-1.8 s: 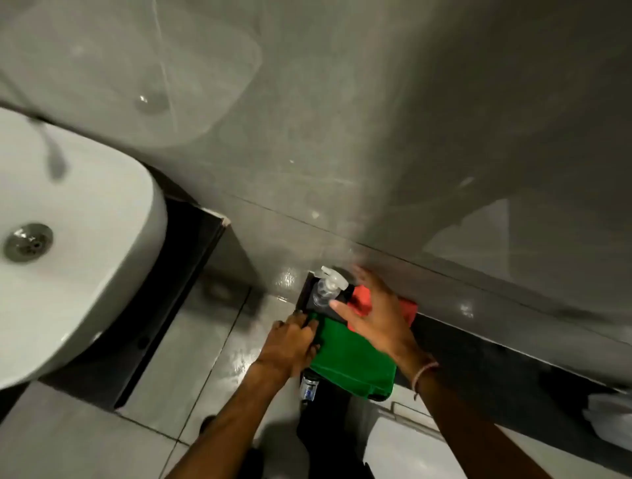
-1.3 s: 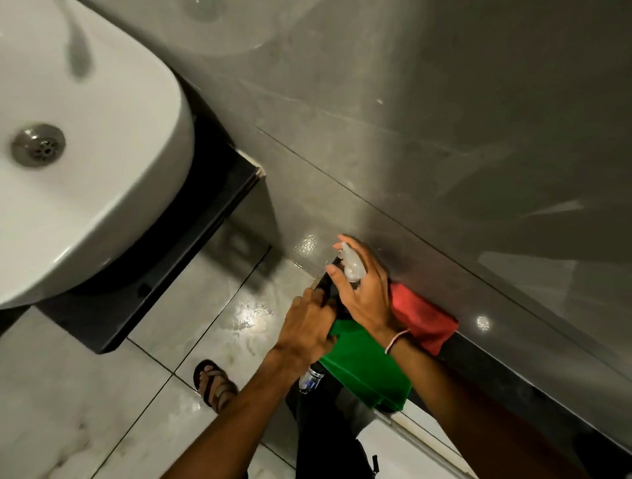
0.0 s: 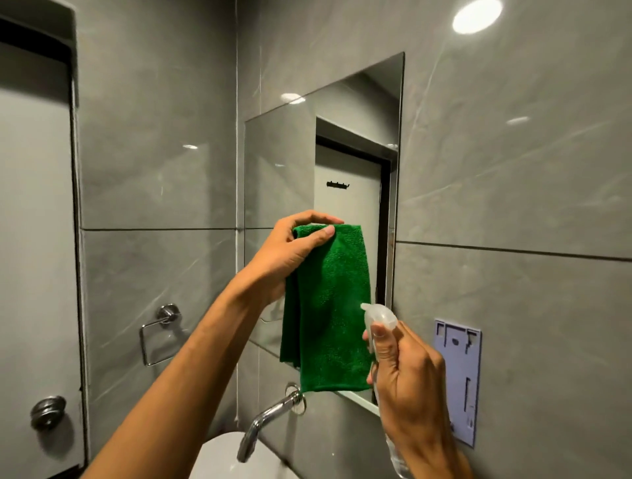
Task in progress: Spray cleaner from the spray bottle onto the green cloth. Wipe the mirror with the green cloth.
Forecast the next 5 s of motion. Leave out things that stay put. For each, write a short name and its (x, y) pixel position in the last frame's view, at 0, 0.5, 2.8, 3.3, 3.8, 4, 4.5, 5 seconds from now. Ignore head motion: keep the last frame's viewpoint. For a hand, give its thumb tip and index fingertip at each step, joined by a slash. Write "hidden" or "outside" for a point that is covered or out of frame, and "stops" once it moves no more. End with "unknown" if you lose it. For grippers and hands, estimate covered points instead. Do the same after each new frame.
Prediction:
green cloth: (329, 307) (357, 329) hidden (298, 117) (288, 329) (345, 262) (291, 272) (375, 194)
clear spray bottle: (385, 375) (425, 434) hidden hidden hidden hidden hidden hidden
left hand: (335, 232)/(342, 226) (355, 251)/(363, 245) unknown
right hand: (385, 322)/(361, 324) (425, 417)/(405, 411) (401, 160)/(415, 132) (395, 154)/(408, 107) (388, 169)/(389, 122) (412, 165)/(426, 114) (429, 174)/(446, 121) (456, 156)/(467, 103)

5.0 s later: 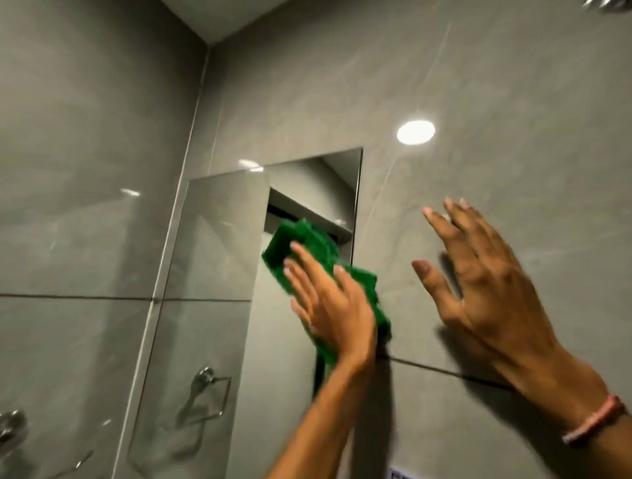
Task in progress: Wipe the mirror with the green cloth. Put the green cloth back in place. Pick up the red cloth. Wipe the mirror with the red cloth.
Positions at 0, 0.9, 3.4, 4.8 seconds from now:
green cloth: (324, 289) outside hidden hidden
red cloth: hidden hidden (244, 333) (302, 224)
left hand: (336, 266)/(293, 246) outside/(630, 447) (238, 268)/(267, 296) (327, 222)/(317, 185)
right hand: (417, 262)/(425, 208) outside (384, 325)/(400, 268) (328, 270)/(378, 223)

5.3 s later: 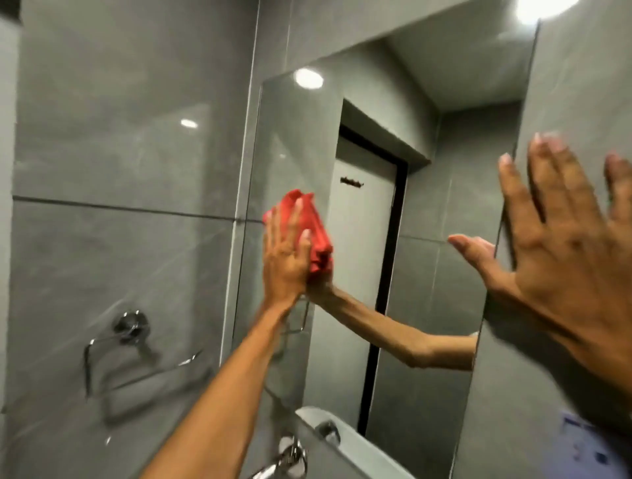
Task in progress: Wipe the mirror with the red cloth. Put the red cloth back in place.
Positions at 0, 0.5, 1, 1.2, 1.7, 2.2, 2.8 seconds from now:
red cloth: (301, 232) (345, 375) (353, 167) (327, 305) (529, 134) hidden hidden
left hand: (304, 230)/(293, 203) (345, 361)/(319, 329) (370, 158)/(345, 129) (348, 301)/(312, 272) (572, 142)/(524, 78) unknown
right hand: (458, 233)/(514, 145) (468, 228)/(528, 136) (580, 223)/outside (551, 241)/(605, 140) outside unknown

